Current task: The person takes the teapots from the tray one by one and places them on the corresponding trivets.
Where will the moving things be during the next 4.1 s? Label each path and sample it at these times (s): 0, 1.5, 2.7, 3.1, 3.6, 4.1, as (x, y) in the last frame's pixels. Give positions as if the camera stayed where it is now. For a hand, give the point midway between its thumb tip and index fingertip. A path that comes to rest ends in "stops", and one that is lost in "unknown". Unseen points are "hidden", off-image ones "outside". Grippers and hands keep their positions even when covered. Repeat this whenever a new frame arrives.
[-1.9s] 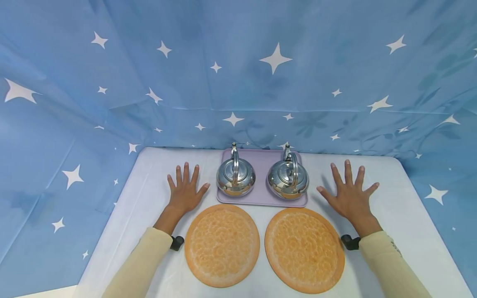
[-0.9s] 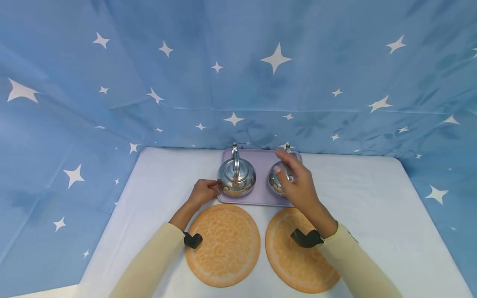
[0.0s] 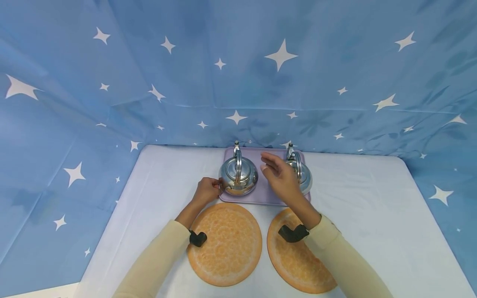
right hand: (266, 160) (242, 169) (237, 170) (237, 172) (236, 175) (235, 177)

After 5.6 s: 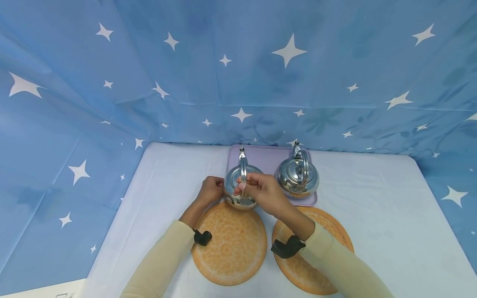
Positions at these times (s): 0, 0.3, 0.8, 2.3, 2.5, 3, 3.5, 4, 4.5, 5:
small steel teapot: (244, 185) (241, 189) (241, 192) (233, 215) (233, 219) (232, 225) (232, 230) stops
right hand: (242, 185) (240, 189) (239, 191) (231, 221) (231, 226) (228, 234) (227, 241) (226, 245) (227, 248) (227, 249)

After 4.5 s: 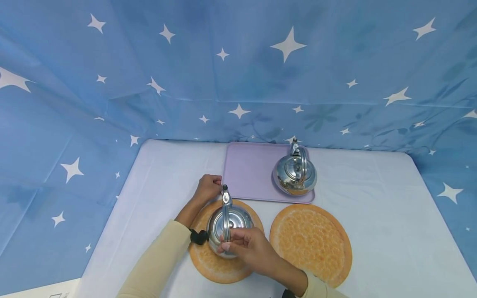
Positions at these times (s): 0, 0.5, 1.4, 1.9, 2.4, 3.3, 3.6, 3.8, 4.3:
right hand: (224, 247) (225, 248) (227, 244) (239, 228) (253, 212) (283, 191) (293, 185) (300, 182) (310, 177)

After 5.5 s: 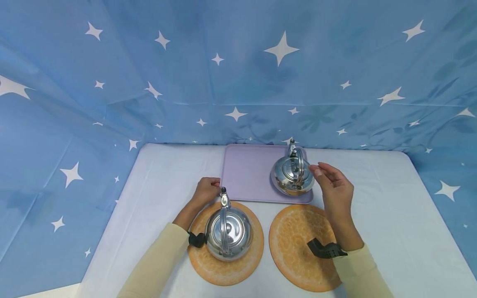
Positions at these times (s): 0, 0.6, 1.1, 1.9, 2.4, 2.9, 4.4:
large steel teapot: (292, 175) (292, 175) (291, 176) (292, 176) (294, 177) (295, 179) (289, 195)
right hand: (321, 167) (308, 165) (304, 167) (303, 168) (305, 169) (306, 172) (301, 192)

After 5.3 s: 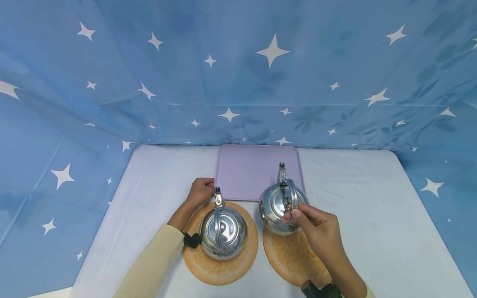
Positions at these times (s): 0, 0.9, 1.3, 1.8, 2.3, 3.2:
large steel teapot: (284, 209) (297, 226) (302, 231) (305, 233) stops
right hand: (296, 210) (312, 229) (316, 235) (320, 237) (324, 239) (322, 245)

